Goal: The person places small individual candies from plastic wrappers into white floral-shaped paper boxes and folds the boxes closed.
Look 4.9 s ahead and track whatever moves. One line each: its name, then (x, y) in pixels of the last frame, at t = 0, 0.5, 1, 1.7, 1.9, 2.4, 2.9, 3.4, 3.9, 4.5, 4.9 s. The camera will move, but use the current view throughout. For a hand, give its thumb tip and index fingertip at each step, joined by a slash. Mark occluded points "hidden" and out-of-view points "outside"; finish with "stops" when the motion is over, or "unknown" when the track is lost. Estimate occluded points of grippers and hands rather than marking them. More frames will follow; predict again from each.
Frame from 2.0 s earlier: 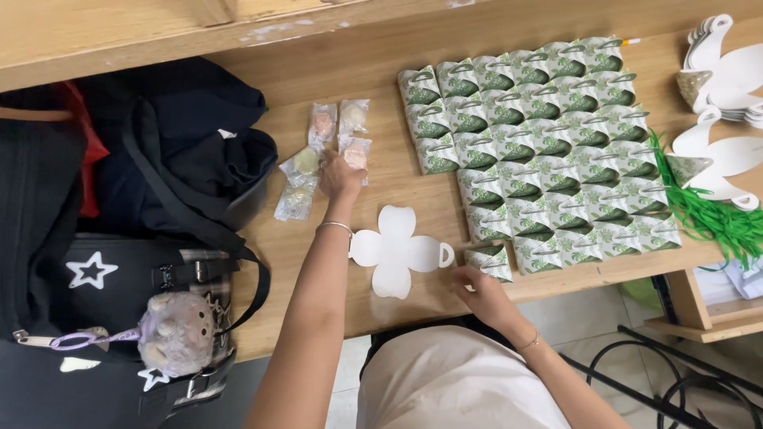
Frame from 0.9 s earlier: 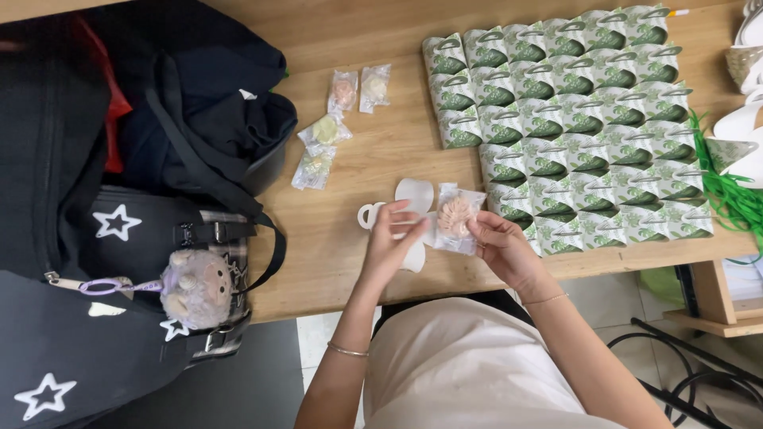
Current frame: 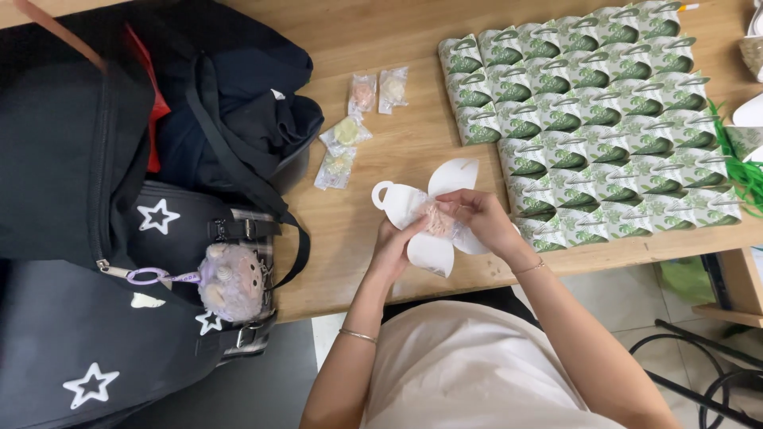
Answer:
petal-shaped paper box, white with green print: (438, 219) (438, 218) (419, 198) (424, 204) (425, 201) (450, 207) (453, 218) (439, 216) (435, 221) stops
wrapped pink candy: (439, 219) (442, 218) (417, 197) hidden hidden hidden hidden hidden hidden hidden hidden
left hand: (420, 216)/(421, 205) (432, 211)/(431, 201) (409, 196)/(387, 176) (421, 220)/(412, 176) (429, 219)/(417, 176) (386, 186)/(400, 174) (440, 205)/(444, 182) (424, 214)/(428, 209) (422, 220)/(420, 216) (425, 222)/(425, 214) (423, 226)/(423, 212)
right hand: (444, 207)/(438, 204) (447, 206)/(443, 195) (460, 198)/(462, 174) (438, 216)/(438, 199) (441, 212)/(441, 199) (471, 198)/(463, 189) (466, 211)/(468, 208) (445, 223)/(446, 200) (459, 218)/(458, 200) (437, 225)/(440, 211) (428, 226)/(430, 216)

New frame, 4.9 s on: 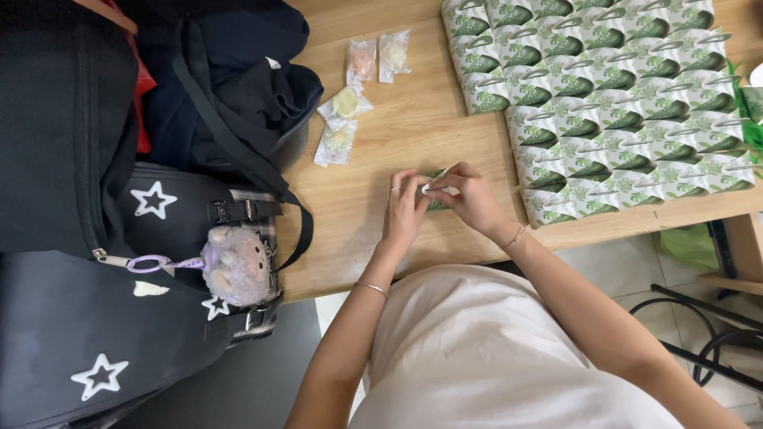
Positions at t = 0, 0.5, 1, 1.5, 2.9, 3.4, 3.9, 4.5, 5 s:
petal-shaped paper box, white with green print: (434, 191) (427, 188) (489, 133) (487, 127) stops
petal-shaped paper box, white with green print: (755, 95) (755, 95) (755, 95) (755, 95) outside outside (494, 194) (438, 202) (440, 201)
left hand: (426, 196)/(426, 181) (411, 223)/(399, 201) (394, 228)/(395, 217) (441, 226)/(443, 213) (684, 195)/(679, 192) (637, 156)/(635, 151) (463, 220)/(462, 209) (348, 183)/(336, 178) (350, 155)/(322, 142)
right hand: (432, 196)/(434, 185) (431, 190)/(430, 185) (500, 134)/(498, 131) (538, 165)/(548, 141) outside (734, 203)/(728, 195) (556, 208)/(548, 185) (481, 201)/(478, 191) (492, 202)/(496, 175)

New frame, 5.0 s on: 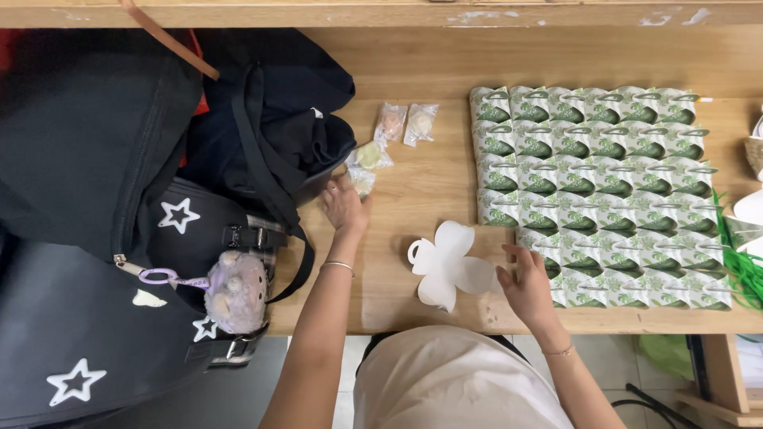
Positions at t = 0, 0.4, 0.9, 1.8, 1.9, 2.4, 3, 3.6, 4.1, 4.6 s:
petal-shaped paper box, white with green print: (448, 265) (448, 265) (448, 265) (482, 248) (483, 247) (486, 223) (483, 220) (488, 230) (509, 234) (505, 250)
wrapped pale green candy: (360, 181) (385, 229) (515, 262) (482, 238) (485, 240) (484, 219) hidden hidden hidden hidden
left hand: (369, 199)/(346, 182) (403, 238)/(373, 213) (436, 270)/(386, 237) (477, 247)/(470, 233) (479, 248)/(473, 235) (475, 222)/(469, 209) (497, 227)/(460, 181) (472, 252)/(484, 196) (450, 208)/(433, 180) (493, 232)/(493, 205)
right hand: (497, 273)/(505, 248) (469, 261)/(470, 241) (522, 253)/(511, 248) (494, 254)/(486, 218) (496, 256)/(484, 218) (542, 237)/(539, 219) (507, 232)/(511, 219) (515, 240)/(510, 233) (538, 237)/(537, 230) (518, 247)/(523, 241)

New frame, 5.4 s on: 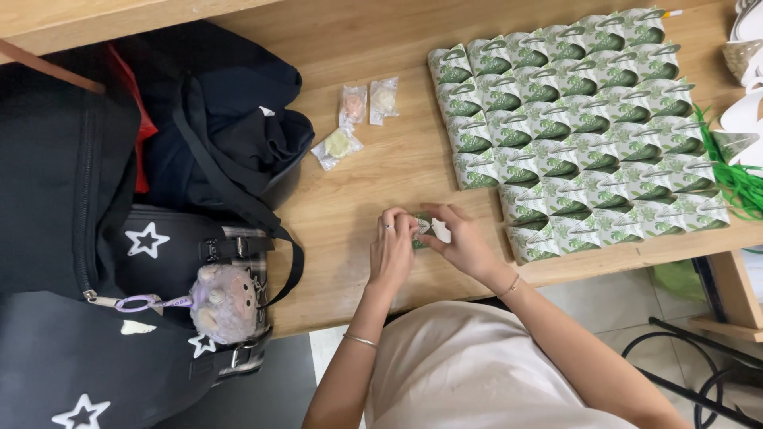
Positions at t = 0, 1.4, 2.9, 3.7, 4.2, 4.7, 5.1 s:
petal-shaped paper box, white with green print: (426, 231) (421, 235) (426, 248) (482, 196) (495, 190) stops
petal-shaped paper box, white with green print: (739, 136) (739, 136) (739, 136) (739, 136) (739, 136) (739, 136) outside
left hand: (415, 229)/(412, 222) (418, 240)/(416, 229) (423, 246)/(424, 250) (450, 244)/(445, 239) (473, 227)/(470, 222) (648, 209)/(644, 201) (628, 219)/(628, 208)
right hand: (423, 237)/(424, 209) (438, 247)/(427, 228) (443, 255)/(437, 244) (497, 207)/(487, 192) (574, 188)/(585, 160) outside outside

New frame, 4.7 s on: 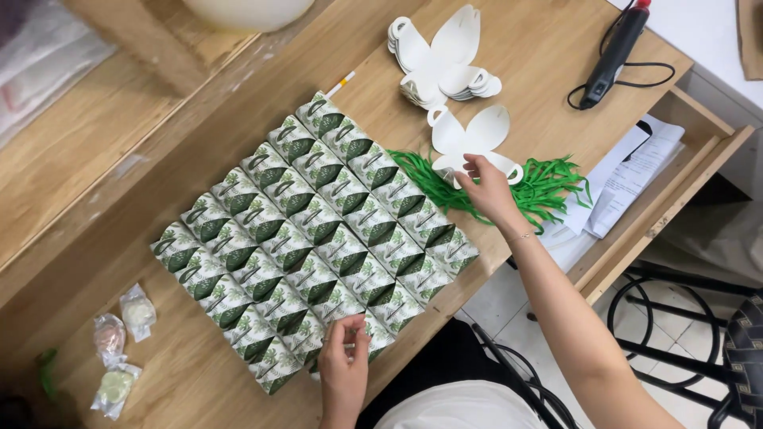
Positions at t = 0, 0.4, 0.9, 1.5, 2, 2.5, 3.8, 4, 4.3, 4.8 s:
petal-shaped paper box, white with green print: (471, 148) (462, 148) (432, 150) (222, 416) outside outside (238, 400) (202, 422) outside (167, 415)
wrapped yellow-green candy: (116, 389) (116, 389) (116, 389) (116, 389) (116, 389) (124, 364) (278, 388) (245, 409) outside (173, 412)
left hand: (363, 328)/(360, 318) (366, 333)/(366, 316) (365, 333)/(371, 332) outside/(239, 419) outside (145, 386)/(99, 369) (211, 420)/(192, 424) outside outside (164, 427)/(145, 416)
right hand: (458, 172)/(466, 157) (444, 174)/(457, 176) (461, 167)/(463, 163) outside outside outside (278, 385)/(276, 377) (248, 423)/(245, 391) outside/(181, 415) (214, 380)/(223, 331)

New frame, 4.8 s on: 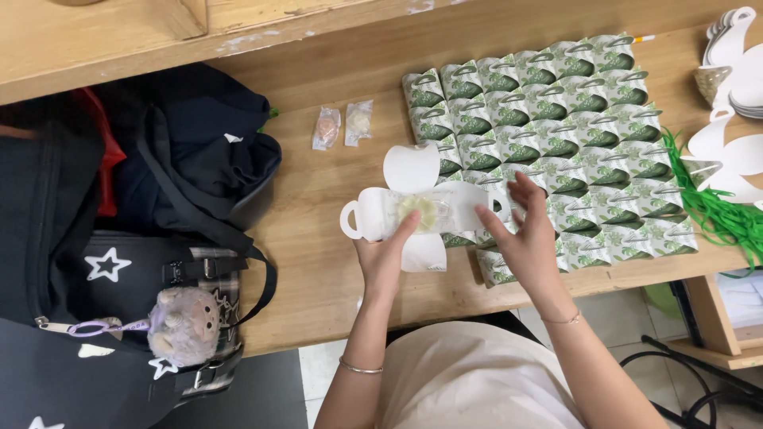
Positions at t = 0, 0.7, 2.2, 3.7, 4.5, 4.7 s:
petal-shaped paper box, white with green print: (420, 211) (444, 211) (488, 233) (490, 224) (475, 226) (469, 233)
left hand: (415, 217)/(398, 201) (447, 230)/(433, 178) (481, 223)/(479, 217) (480, 217)/(478, 212) (480, 224)/(477, 212) (464, 230)/(459, 214)
right hand: (482, 210)/(511, 178) (464, 229)/(468, 203) (507, 228)/(505, 223) (492, 240)/(508, 194) (485, 236)/(486, 225) (480, 245)/(477, 231)

